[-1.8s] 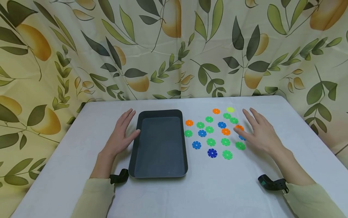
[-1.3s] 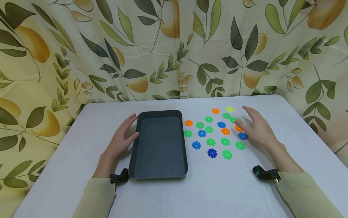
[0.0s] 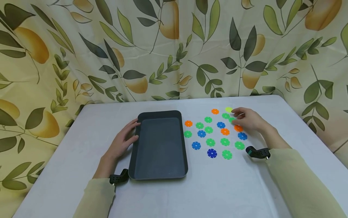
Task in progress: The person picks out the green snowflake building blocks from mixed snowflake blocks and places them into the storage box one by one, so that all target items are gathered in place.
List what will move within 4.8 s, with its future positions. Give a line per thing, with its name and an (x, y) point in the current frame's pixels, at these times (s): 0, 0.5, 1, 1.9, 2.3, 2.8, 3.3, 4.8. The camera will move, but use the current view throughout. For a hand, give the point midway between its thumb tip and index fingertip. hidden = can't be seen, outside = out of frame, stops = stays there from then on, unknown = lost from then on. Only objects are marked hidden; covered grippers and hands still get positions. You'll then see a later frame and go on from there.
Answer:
green snowflake block: (232, 120) (232, 120) (233, 120) (233, 119) (221, 116) (203, 115) (185, 114) (151, 121)
right hand: (237, 117) (236, 119) (237, 120) (236, 117) (226, 114) (208, 112) (190, 111) (157, 119)

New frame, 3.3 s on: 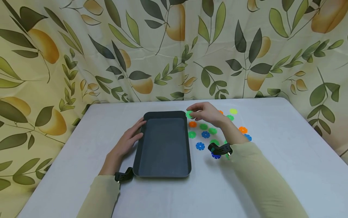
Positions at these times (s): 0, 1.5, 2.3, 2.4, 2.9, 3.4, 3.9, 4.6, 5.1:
green snowflake block: (190, 114) (156, 121) (150, 122) stops
right hand: (195, 112) (162, 119) (160, 117) (160, 117) (164, 112) (180, 112) (204, 121) (233, 130) (245, 133)

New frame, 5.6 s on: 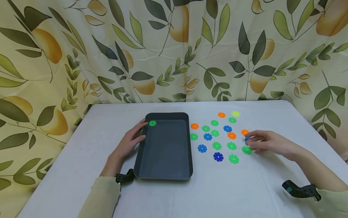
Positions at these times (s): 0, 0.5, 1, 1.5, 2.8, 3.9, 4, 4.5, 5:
green snowflake block: (247, 150) (247, 150) (246, 149) (247, 150) (238, 146) (207, 129) (204, 128) (187, 123) (172, 122)
right hand: (252, 140) (252, 146) (249, 149) (250, 152) (242, 143) (213, 127) (210, 125) (194, 120) (178, 119)

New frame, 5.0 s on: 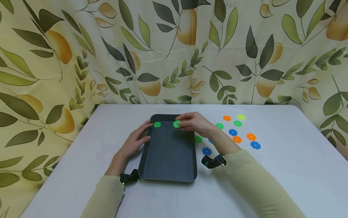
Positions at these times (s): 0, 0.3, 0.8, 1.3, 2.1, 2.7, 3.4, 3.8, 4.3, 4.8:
green snowflake block: (177, 124) (170, 123) (163, 122) (159, 127) (156, 131) stops
right hand: (184, 121) (176, 120) (170, 120) (166, 125) (164, 127) (167, 124) (174, 121) (187, 121) (210, 128) (230, 134)

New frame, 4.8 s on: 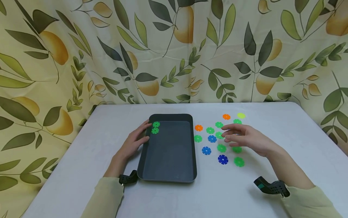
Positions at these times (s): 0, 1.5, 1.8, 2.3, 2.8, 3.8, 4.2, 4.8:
green snowflake block: (237, 149) (237, 149) (237, 149) (236, 148) (238, 148) (235, 143) (230, 138) (214, 130)
right hand: (230, 133) (238, 147) (240, 147) (241, 150) (241, 150) (239, 141) (234, 135) (221, 127)

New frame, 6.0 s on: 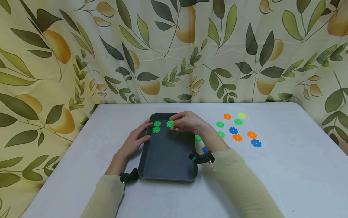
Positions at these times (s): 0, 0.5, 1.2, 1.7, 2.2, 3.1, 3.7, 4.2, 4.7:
green snowflake block: (171, 124) (163, 129) (156, 136) stops
right hand: (178, 122) (169, 126) (163, 133) (163, 132) (166, 131) (181, 125) (201, 127) (219, 134) (232, 141)

